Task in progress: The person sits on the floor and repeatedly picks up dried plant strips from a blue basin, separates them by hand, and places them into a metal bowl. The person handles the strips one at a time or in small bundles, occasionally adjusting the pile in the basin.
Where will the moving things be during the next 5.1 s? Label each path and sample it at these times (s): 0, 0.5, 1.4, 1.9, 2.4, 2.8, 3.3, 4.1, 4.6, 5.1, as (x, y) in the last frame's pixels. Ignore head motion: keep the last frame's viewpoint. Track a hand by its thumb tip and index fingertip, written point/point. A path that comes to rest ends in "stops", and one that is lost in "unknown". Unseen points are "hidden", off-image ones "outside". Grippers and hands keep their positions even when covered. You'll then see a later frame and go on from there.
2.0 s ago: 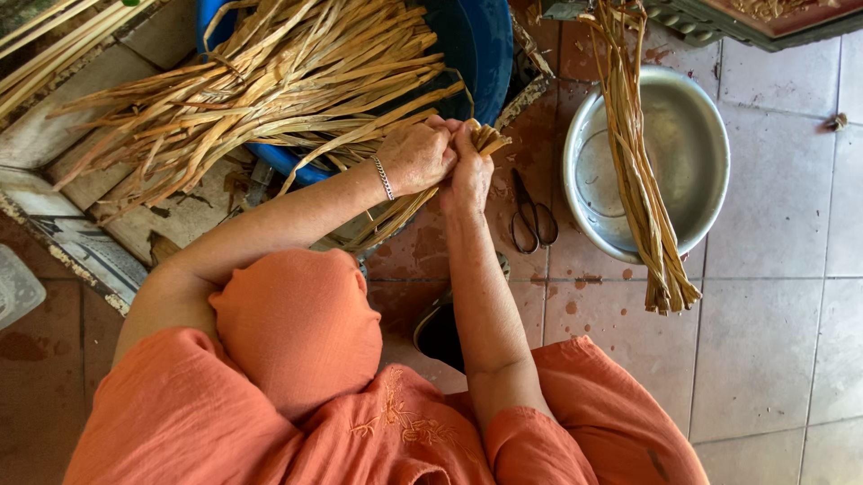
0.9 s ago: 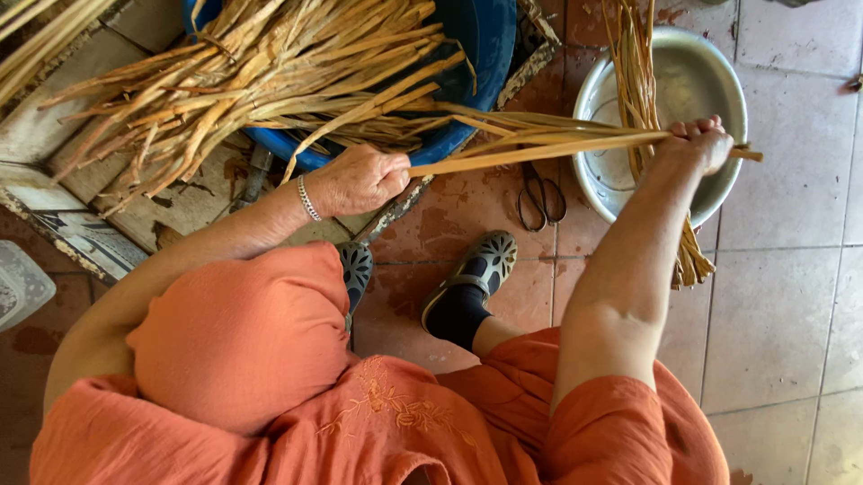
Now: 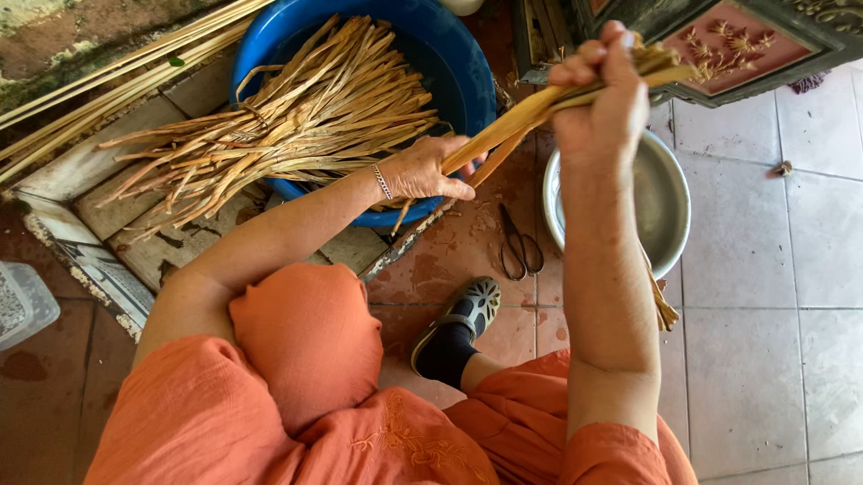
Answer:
bundle of dried plant strips: (519, 121) (505, 81) (348, 133) (347, 181) (285, 124) (370, 91) (631, 139) (626, 184) (602, 170) (602, 170)
left hand: (471, 205)/(478, 161) (487, 143)/(489, 148) (329, 175)/(318, 174) (312, 199)/(319, 194) (337, 152)/(335, 156) (326, 101)/(319, 76) (422, 171)/(433, 153) (361, 196)/(360, 184) (350, 183)/(348, 173) (363, 177)/(361, 164)
right hand: (637, 32)/(620, 33) outside (422, 124)/(452, 94) (379, 209)/(376, 182) (366, 176)/(361, 144) (436, 119)/(442, 97) (625, 219)/(643, 211) (604, 244)/(619, 230) (616, 235)/(633, 221) (521, 201)/(520, 191)

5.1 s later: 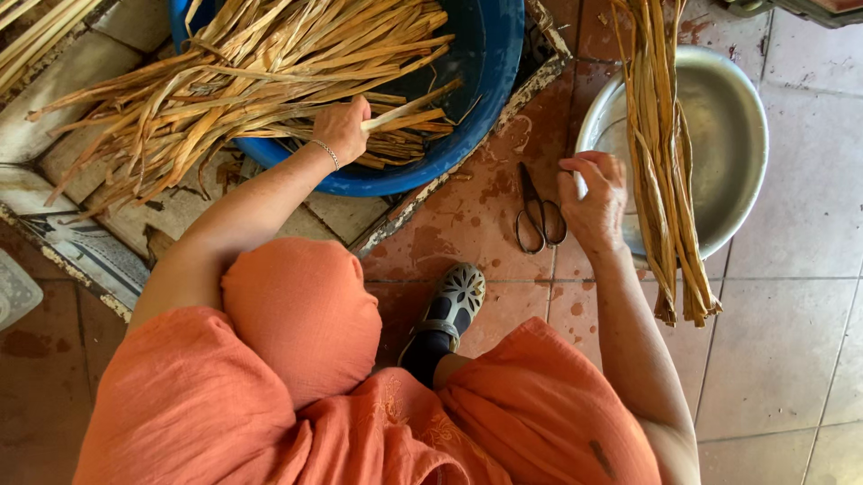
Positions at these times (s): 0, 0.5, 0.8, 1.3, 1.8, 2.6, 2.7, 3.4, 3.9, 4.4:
bundle of dried plant strips: (384, 117) (439, 112) (480, 138) (519, 89) (422, 93) (545, 127) (548, 138) (519, 145) (449, 122) (437, 142)
left hand: (366, 135)/(363, 118) (426, 127)/(433, 119) (456, 156)/(464, 141) outside/(638, 19) (498, 4)/(497, 52) (523, 151)/(504, 168) (515, 159)/(493, 169) (430, 190)/(423, 191) (347, 112)/(351, 94) (404, 63)/(416, 58)
right hand: (565, 178)/(564, 166) (548, 113)/(513, 114) (610, 66)/(591, 50) outside outside (673, 58)/(662, 55) (688, 67)/(678, 69) (690, 61)/(676, 60) (585, 23)/(554, 29) (515, 28)/(500, 30)

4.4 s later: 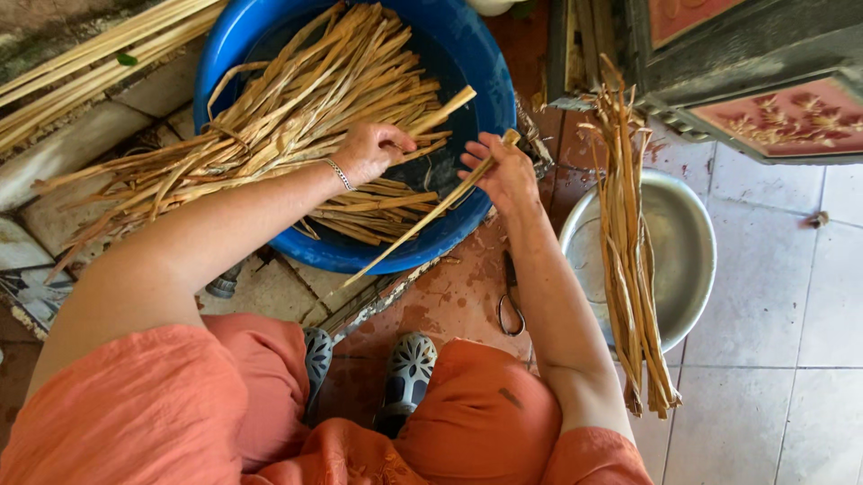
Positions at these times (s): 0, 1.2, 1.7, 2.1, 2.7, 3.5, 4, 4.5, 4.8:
bundle of dried plant strips: (425, 222) (474, 195) (520, 201) (529, 205) (504, 184) (479, 174) (467, 176) (485, 176) (517, 186)
left hand: (399, 153)/(411, 150) (505, 150)/(482, 164) (469, 227)/(447, 229) (422, 244)/(407, 247) (322, 138)/(328, 105) (398, 199)/(405, 177) (459, 115)/(454, 128) (478, 147)/(470, 179) (461, 203)/(450, 226)
right hand: (499, 135)/(485, 133) (575, 83)/(553, 85) (652, 140)/(644, 132) (674, 171)/(669, 161) (580, 118)/(578, 121) (515, 99)/(503, 97) (475, 96)/(470, 91) (550, 79)/(530, 88) (617, 104)/(595, 109)

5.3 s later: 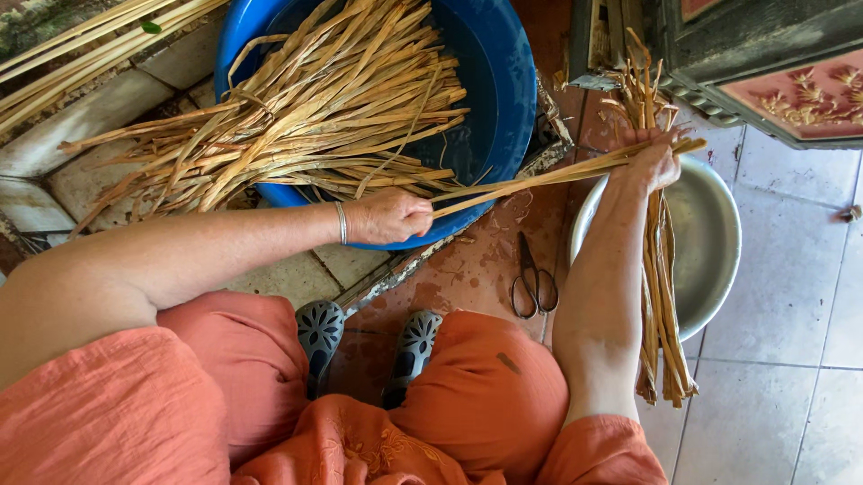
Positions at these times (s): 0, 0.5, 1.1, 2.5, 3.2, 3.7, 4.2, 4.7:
bundle of dried plant strips: (539, 179) (528, 160) (503, 162) (540, 149) (590, 128) (532, 165) (490, 148) (483, 145)
left hand: (429, 220)/(414, 234) (400, 150)/(409, 145) (433, 160)/(461, 158) (466, 169)/(450, 182) (328, 135)/(334, 129) (364, 123)/(361, 109) (428, 138)/(426, 135) (494, 85)/(493, 105)
right hand: (677, 129)/(653, 128) (595, 91)/(588, 84) (528, 82)/(518, 79) (662, 77)/(635, 76) (713, 93)/(688, 90) (582, 90)/(582, 101) (542, 74)/(531, 68) (519, 65)/(493, 62)

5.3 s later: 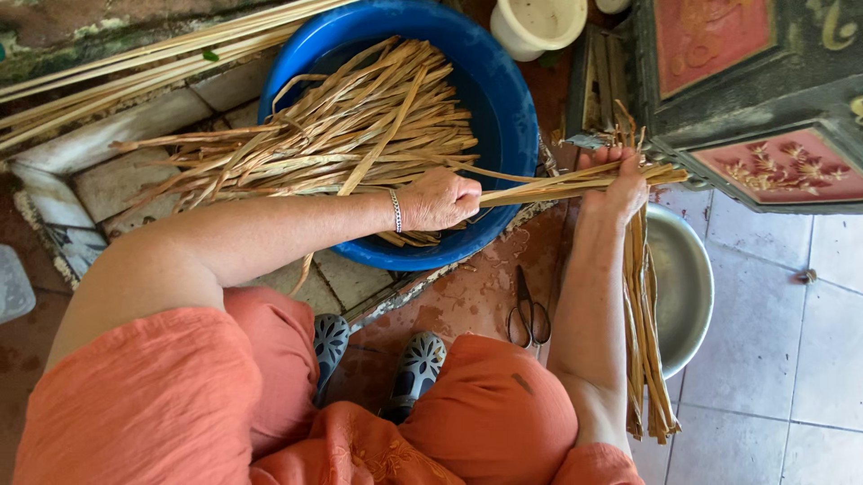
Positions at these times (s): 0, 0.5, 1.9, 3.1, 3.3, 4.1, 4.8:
bundle of dried plant strips: (546, 190) (560, 207) (487, 211) (496, 189) (529, 186) (568, 239) (544, 215)
left hand: (476, 202)/(463, 211) (433, 239)/(416, 242) (434, 224)/(448, 214) (518, 159)/(510, 185) (508, 198)/(495, 220) (431, 261)/(410, 264) (371, 190)/(384, 176)
right hand: (640, 151)/(627, 151) (676, 200)/(669, 194) (524, 154)/(514, 147) (557, 128)/(539, 130) (604, 137)/(588, 138) (684, 237)/(679, 229) (649, 184)/(626, 186)

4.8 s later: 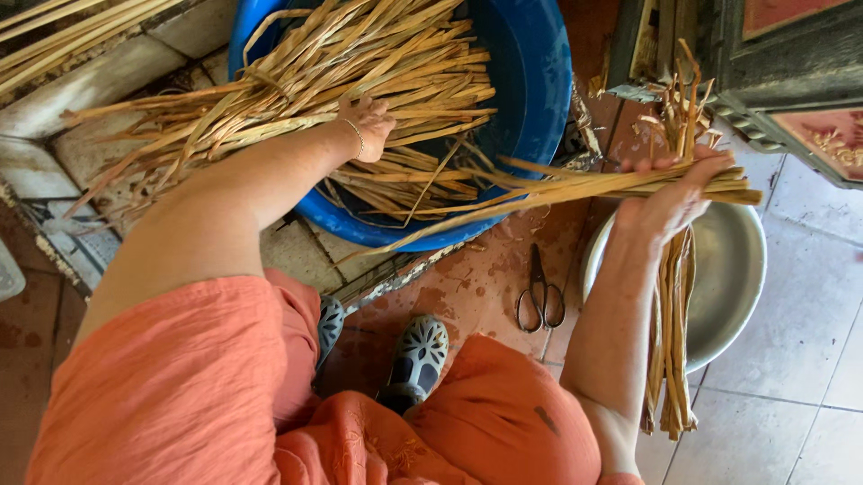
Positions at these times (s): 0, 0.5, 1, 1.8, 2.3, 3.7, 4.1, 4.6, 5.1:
bundle of dried plant strips: (580, 187) (530, 197) (526, 179) (523, 167) (573, 173) (567, 188) (518, 197) (522, 172) (542, 115)
left hand: (371, 143)/(388, 123) (421, 121)/(432, 122) (453, 175)/(457, 158) (557, 113)/(540, 151) (525, 177)/(501, 206) (408, 159)/(423, 147) (447, 147)/(460, 148) (514, 129)/(513, 129) (607, 7)/(607, 27)
right hand: (731, 158)/(696, 157) (584, 136)/(556, 139) (626, 124)/(610, 103) (588, 92)/(563, 93) (696, 125)/(677, 120) (649, 144)/(640, 153) (569, 138)/(555, 136) (563, 104)/(563, 101) outside

